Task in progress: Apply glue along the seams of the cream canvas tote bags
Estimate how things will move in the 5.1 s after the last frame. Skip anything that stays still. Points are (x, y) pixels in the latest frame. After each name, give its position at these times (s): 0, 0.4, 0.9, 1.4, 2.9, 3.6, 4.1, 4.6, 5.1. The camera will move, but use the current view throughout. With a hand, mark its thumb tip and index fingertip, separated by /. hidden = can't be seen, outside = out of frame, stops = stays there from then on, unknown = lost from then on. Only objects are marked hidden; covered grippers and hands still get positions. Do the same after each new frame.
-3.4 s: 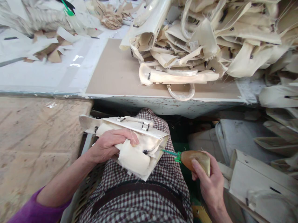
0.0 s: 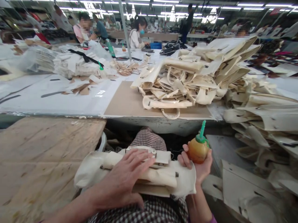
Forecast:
glue squeeze bottle with green nozzle: (198, 149) (183, 137) (205, 139) (199, 157) (189, 165) (192, 161) (193, 159) (190, 163) (189, 169)
cream canvas tote bag: (140, 170) (142, 160) (140, 142) (144, 147) (148, 150) stops
left hand: (148, 206)/(155, 160) (163, 164)/(170, 163) (146, 118)/(148, 123) (162, 125)/(156, 128) (163, 128)/(160, 130) stops
right hand: (212, 150)/(190, 148) (194, 134)/(177, 141) (215, 137)/(204, 135) (197, 156)/(201, 150) (188, 168)/(190, 156) (191, 161)/(195, 154) (190, 159)/(195, 152) (188, 164)/(191, 155) (187, 169)/(189, 158)

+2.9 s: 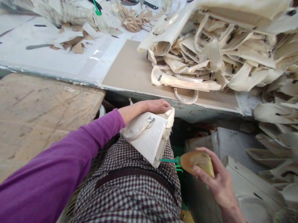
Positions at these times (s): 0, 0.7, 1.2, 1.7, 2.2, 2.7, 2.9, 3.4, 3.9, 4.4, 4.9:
glue squeeze bottle with green nozzle: (196, 163) (200, 159) (202, 157) (198, 161) (194, 165) (225, 172) (221, 174) (188, 154) (188, 155) (189, 158) (188, 164)
cream canvas tote bag: (149, 135) (148, 136) (149, 136) (148, 136) (148, 136) (141, 133) (136, 131) (130, 135) (125, 136) (123, 140) (122, 142)
right hand: (193, 166)/(198, 152) (199, 159)/(204, 150) (200, 158)/(205, 148) (195, 162)/(200, 151) (192, 167)/(196, 154) (233, 176)/(222, 161) (224, 176)/(219, 163) (189, 153)/(194, 147) (187, 154)/(194, 148) (188, 157)/(194, 152) (187, 162)/(192, 156)

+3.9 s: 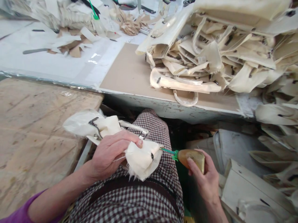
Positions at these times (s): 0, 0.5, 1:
glue squeeze bottle with green nozzle: (190, 160) (192, 163) (190, 170)
cream canvas tote bag: (123, 144) (121, 148) (120, 150)
left hand: (136, 154)/(140, 153) (134, 165)/(139, 162) (133, 168)/(138, 165)
right hand: (190, 159)/(196, 152) (191, 163)/(196, 156) (190, 169)/(195, 161)

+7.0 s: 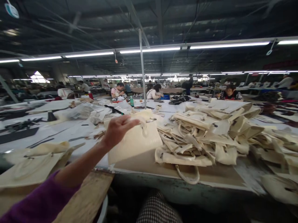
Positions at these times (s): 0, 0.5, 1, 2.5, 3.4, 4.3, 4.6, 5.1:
glue squeeze bottle with green nozzle: hidden outside outside (199, 194) outside outside outside outside
cream canvas tote bag: (136, 139) (148, 197) outside outside outside outside outside outside

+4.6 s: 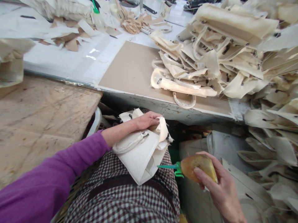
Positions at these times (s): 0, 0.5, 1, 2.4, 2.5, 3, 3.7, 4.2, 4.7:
glue squeeze bottle with green nozzle: (197, 168) (199, 168) (201, 166) (215, 183) (202, 181) (187, 174) (189, 178) (187, 178) (194, 168)
cream canvas tote bag: (141, 149) (144, 148) (144, 148) (134, 148) (133, 151) (127, 159) (125, 160) (124, 162) (118, 167)
left hand: (164, 123)/(162, 127) (165, 126)/(162, 129) (166, 126)/(163, 129) (136, 142)/(143, 144) (135, 142)/(142, 144) (130, 162)/(138, 162) (129, 166)/(137, 165) (128, 168)/(136, 167) (121, 179)/(128, 181)
right hand: (195, 168)/(197, 157) (197, 166)/(201, 158) (200, 165)/(203, 158) (219, 187)/(212, 172) (206, 181)/(204, 170) (186, 175)/(191, 163) (188, 181)/(192, 167) (185, 178)/(188, 166) (195, 169)/(197, 159)

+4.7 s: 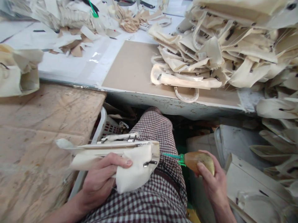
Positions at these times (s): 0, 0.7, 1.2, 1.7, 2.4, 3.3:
glue squeeze bottle with green nozzle: (198, 162) (188, 163) (189, 177) (190, 175) (187, 171) (185, 157)
cream canvas tote bag: (121, 160) (119, 160) (121, 165) (121, 163) (122, 161) (130, 140)
left hand: (124, 171)/(130, 173) (124, 164)/(129, 168) (124, 171)/(129, 173) (127, 171)/(130, 174) (125, 169)/(130, 173) (135, 135)/(140, 135)
right hand: (198, 163)/(201, 153) (187, 160)/(188, 157) (190, 174)/(186, 171) (190, 170)/(189, 169) (187, 168)/(189, 164) (184, 159)/(188, 149)

